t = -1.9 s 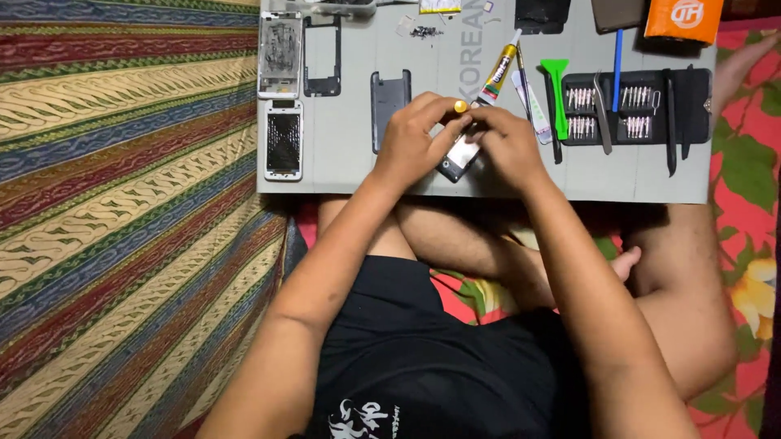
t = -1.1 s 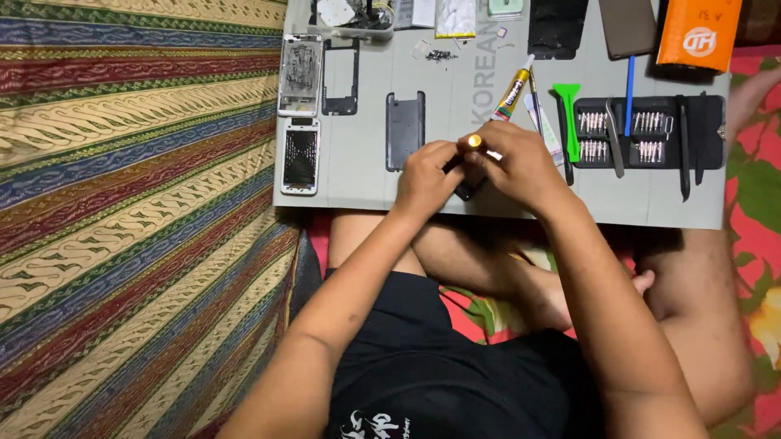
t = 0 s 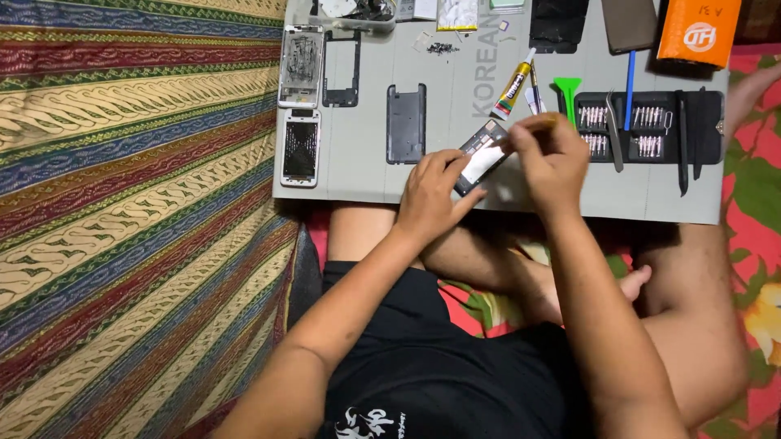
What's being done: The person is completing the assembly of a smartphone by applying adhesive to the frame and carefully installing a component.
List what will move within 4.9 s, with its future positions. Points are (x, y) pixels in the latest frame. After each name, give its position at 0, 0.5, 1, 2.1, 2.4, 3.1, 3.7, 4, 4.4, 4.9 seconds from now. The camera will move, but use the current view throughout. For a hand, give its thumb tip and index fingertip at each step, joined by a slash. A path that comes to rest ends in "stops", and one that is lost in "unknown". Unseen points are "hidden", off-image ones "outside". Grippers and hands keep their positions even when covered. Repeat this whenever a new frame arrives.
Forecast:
gold precision screwdriver: (527, 129) (558, 166) (553, 167) (535, 150) (514, 153) (440, 141) (461, 134) (508, 169) (506, 190) (503, 191)
left hand: (480, 190)/(469, 157) (484, 190)/(456, 160) (484, 189)/(466, 161) (410, 149)/(399, 130) (407, 149)/(400, 131) (394, 149)/(391, 128) (394, 150)/(393, 129) (398, 150)/(399, 131) (442, 191)/(439, 173) (460, 191)/(461, 179)
right hand: (516, 128)/(518, 130) (560, 157)/(558, 161) (556, 159)/(554, 162) (534, 148)/(535, 142) (509, 156)/(513, 144) (430, 142)/(428, 131) (454, 137)/(455, 127) (497, 166)/(500, 163) (504, 187)/(505, 182) (499, 188)/(502, 186)

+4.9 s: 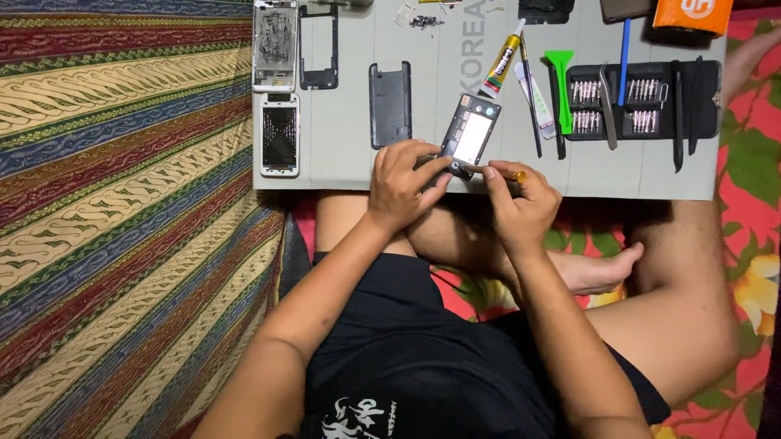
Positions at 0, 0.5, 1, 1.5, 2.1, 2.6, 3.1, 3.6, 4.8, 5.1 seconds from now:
gold precision screwdriver: (494, 172) (481, 181) (479, 183) (477, 182) (499, 174) (506, 167) (504, 163) (492, 169) hidden hidden
opened black smartphone with white label: (470, 135) (468, 135) (467, 135) (466, 137) (464, 140) (460, 140) (464, 136) (464, 137) (461, 128) (456, 127)
right hand: (490, 169)/(493, 166) (470, 175)/(477, 173) (468, 178)/(474, 173) (466, 177)/(472, 173) (488, 169)/(495, 167) (501, 164)/(505, 160) (498, 160)/(497, 157) (482, 165)/(485, 165) (460, 153)/(461, 146) (460, 153)/(468, 147)

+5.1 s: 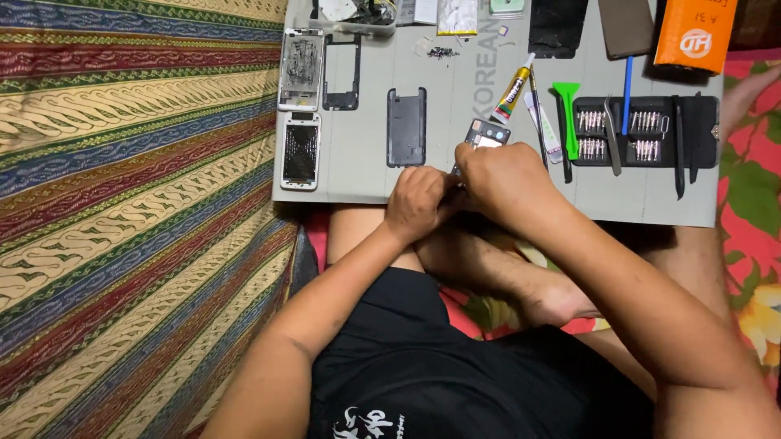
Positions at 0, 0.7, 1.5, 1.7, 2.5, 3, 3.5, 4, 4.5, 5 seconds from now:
right hand: (470, 173)/(478, 168) (475, 174)/(478, 175) (479, 175)/(481, 171) (476, 176)/(481, 175) (469, 185)/(478, 165) (469, 181)/(482, 172) (468, 179)/(489, 167) (467, 180)/(469, 170) (488, 168)/(484, 165) (479, 178)/(486, 170)

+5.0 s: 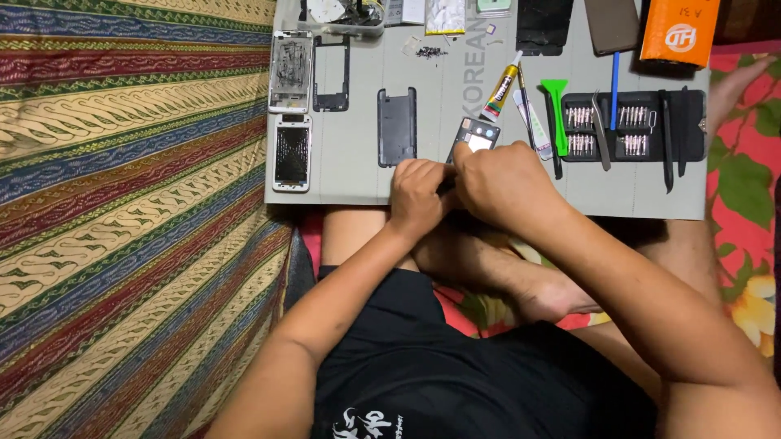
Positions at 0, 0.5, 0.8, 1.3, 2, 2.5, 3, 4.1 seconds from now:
gold precision screwdriver: hidden hidden hidden hidden (437, 128) (437, 122) (521, 122) (515, 122)
left hand: (465, 179)/(453, 179) (456, 185)/(450, 187) (452, 183)/(455, 184) (465, 188)/(446, 147) (467, 205)/(453, 184) (451, 209)/(448, 199) (466, 196)/(452, 167) (483, 150)/(471, 124)
right hand: (471, 174)/(478, 166) (463, 176)/(462, 169) (463, 176)/(466, 171) (461, 182)/(462, 174) (417, 136)/(426, 126) (423, 126)/(434, 118) (518, 113)/(527, 118) (506, 113)/(518, 118)

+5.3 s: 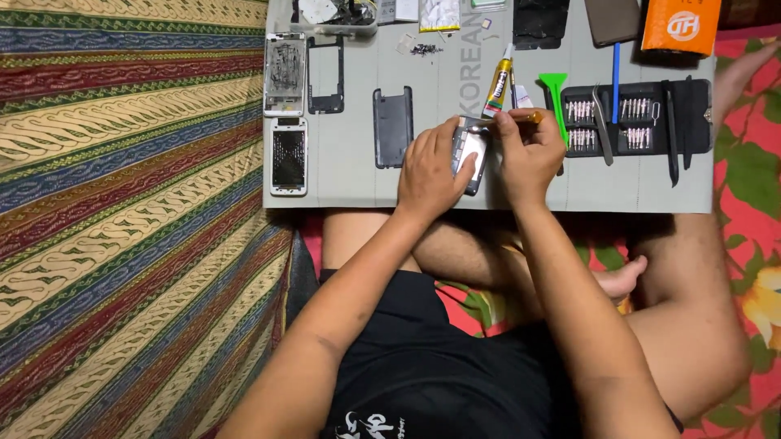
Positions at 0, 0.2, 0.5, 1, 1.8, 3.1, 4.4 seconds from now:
gold precision screwdriver: (510, 119) (507, 119) (504, 120) (507, 118) (491, 128) hidden hidden
right hand: (500, 110)/(510, 115) (498, 110)/(507, 116) (492, 113)/(503, 117) (497, 109)/(506, 115) (480, 131)/(481, 124) (470, 110)/(483, 90) (450, 115)/(484, 101)

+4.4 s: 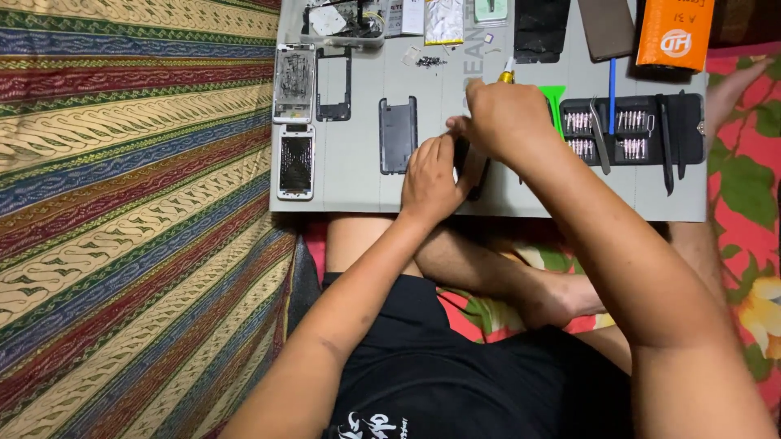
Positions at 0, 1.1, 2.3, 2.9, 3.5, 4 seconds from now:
gold precision screwdriver: hidden hidden hidden (521, 179) (502, 177) (488, 179)
left hand: (469, 165)/(455, 137) (475, 164)/(457, 126) (473, 163)/(456, 124) (471, 189)/(454, 155) (472, 192)/(458, 164) (471, 193)/(452, 157)
right hand: (454, 122)/(487, 108) (468, 119)/(488, 110) (475, 121)/(489, 116) (519, 184)/(524, 183) (496, 179)/(500, 172) (483, 180)/(490, 179)

